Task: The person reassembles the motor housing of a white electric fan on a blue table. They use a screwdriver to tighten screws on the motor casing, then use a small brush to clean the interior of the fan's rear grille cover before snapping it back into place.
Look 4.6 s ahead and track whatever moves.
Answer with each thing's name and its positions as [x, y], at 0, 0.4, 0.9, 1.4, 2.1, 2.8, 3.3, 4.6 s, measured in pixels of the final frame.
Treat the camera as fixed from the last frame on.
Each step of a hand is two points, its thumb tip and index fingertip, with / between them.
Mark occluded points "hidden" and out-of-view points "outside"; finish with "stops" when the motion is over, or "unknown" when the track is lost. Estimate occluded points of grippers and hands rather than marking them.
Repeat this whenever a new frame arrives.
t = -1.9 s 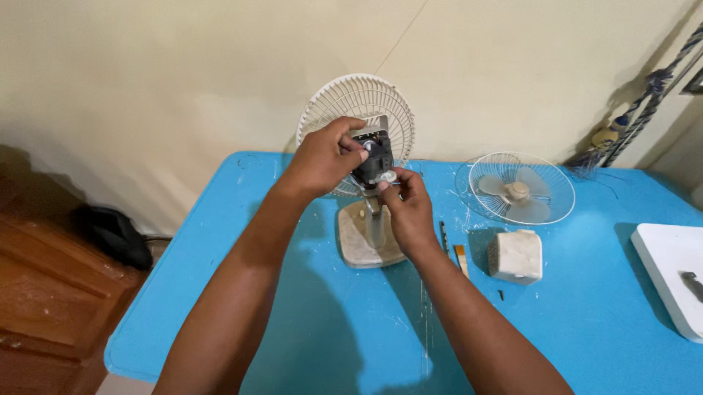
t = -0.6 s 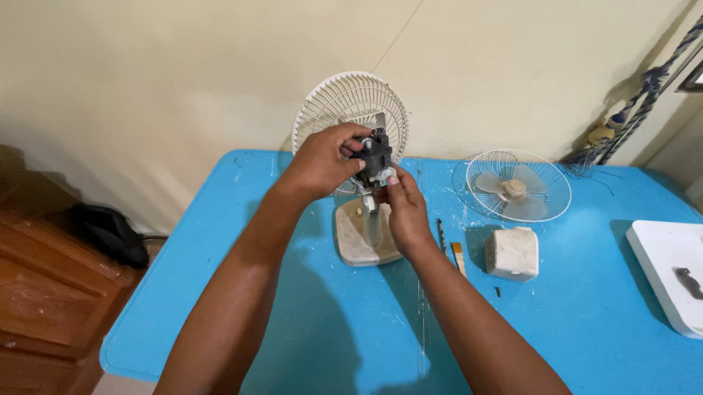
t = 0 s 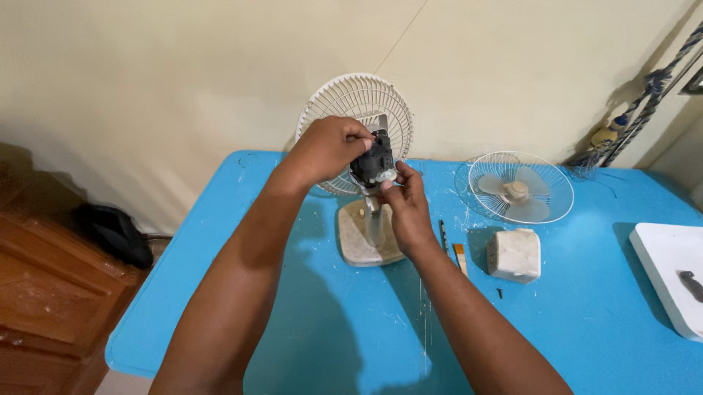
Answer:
left hand: [365, 145]/[365, 142] [366, 144]/[368, 141] [371, 151]/[361, 147] [375, 165]/[369, 141] [372, 165]/[365, 141] [367, 175]/[358, 148] stops
right hand: [388, 182]/[395, 165] [389, 181]/[386, 169] [385, 182]/[381, 171] [394, 177]/[385, 168] [384, 181]/[389, 171] [388, 179]/[393, 166] [385, 182]/[392, 168] [383, 185]/[389, 170]

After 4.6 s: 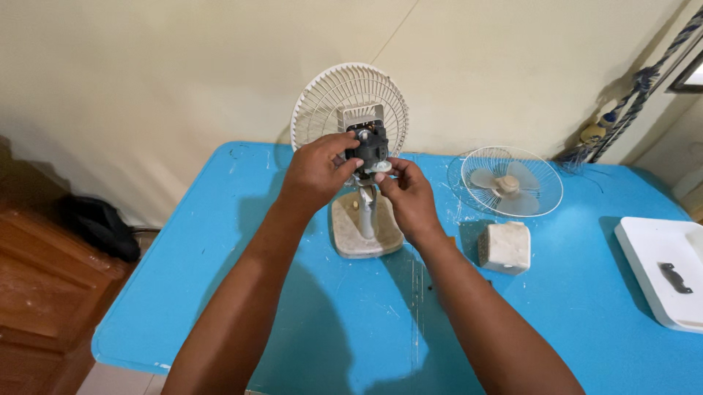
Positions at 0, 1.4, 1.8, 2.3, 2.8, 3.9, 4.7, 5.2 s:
small dark screw: [429, 287] [429, 287] [429, 287] [429, 287] [429, 287] [409, 172] [386, 138] [385, 136]
left hand: [359, 165]/[355, 144] [366, 169]/[359, 147] [365, 182]/[358, 150] [369, 182]/[360, 148] [367, 184]/[360, 149] [376, 167]/[362, 146] [371, 166]/[357, 144] [371, 167]/[356, 144]
right hand: [379, 178]/[385, 163] [386, 173]/[380, 168] [412, 201]/[412, 192] [435, 241]/[437, 234] [444, 271]/[444, 257] [414, 171]/[414, 177] [392, 135]/[389, 139] [391, 137]/[388, 139]

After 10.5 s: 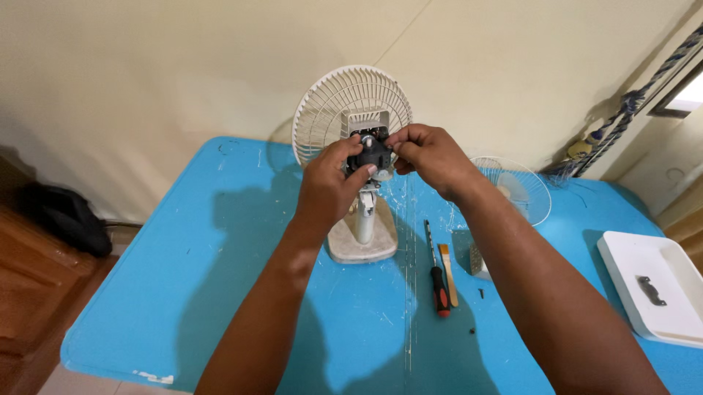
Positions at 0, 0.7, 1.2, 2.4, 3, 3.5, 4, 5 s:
screwdriver with black and red handle: [435, 269] [435, 269] [435, 269] [464, 92] [419, 44] [413, 50] [410, 54] [418, 40]
right hand: [394, 143]/[387, 147] [393, 150]/[384, 141] [434, 254]/[421, 252] [452, 102]/[456, 86] [415, 46]/[414, 46] stops

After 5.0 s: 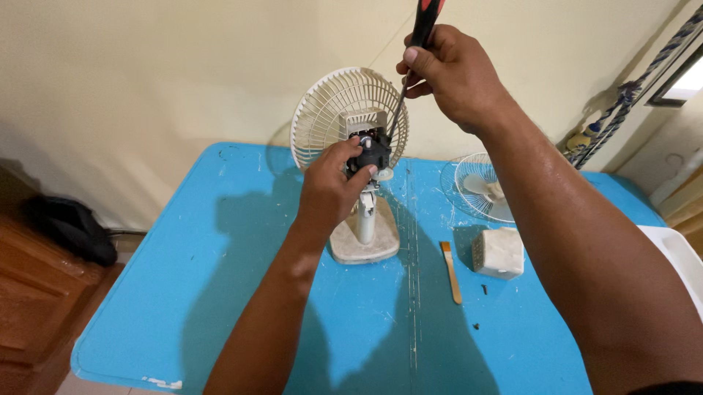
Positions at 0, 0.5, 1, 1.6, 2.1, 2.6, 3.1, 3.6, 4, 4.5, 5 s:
screwdriver with black and red handle: [416, 46] [416, 49] [407, 52] [400, 57] [404, 55] [405, 57] [394, 57] [392, 61] [402, 60] stops
right hand: [410, 51]/[409, 48] [411, 49]/[410, 47] [396, 58]/[407, 55] [392, 77]/[395, 61] [395, 89]/[394, 83] [396, 94]/[393, 87] [385, 103]/[384, 99] [385, 111]/[385, 105] [387, 113]/[396, 110] [386, 118]/[396, 118] [389, 122]/[397, 122]

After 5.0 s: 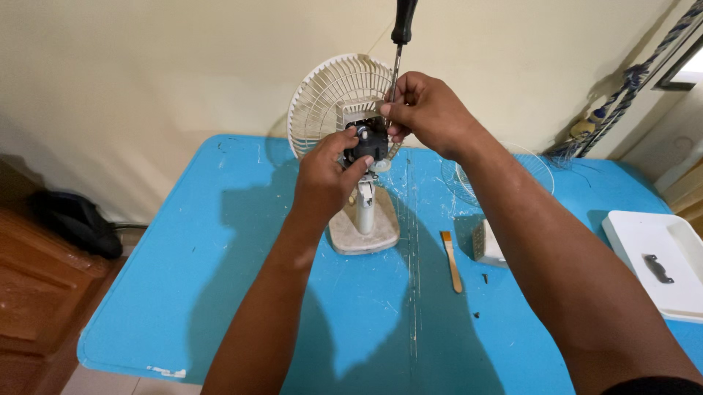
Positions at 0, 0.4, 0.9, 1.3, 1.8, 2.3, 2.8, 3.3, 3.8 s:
screwdriver with black and red handle: [400, 43] [379, 44] [399, 42] [395, 47] [401, 43] [395, 46] [400, 49] [418, 40] [436, 198]
right hand: [383, 107]/[391, 106] [386, 113]/[380, 97] [386, 106]/[380, 94] [377, 102]/[392, 107] [381, 97]/[394, 105] [388, 85]/[388, 92] [381, 91]/[394, 96] [399, 84]/[406, 91] [432, 221]/[439, 226]

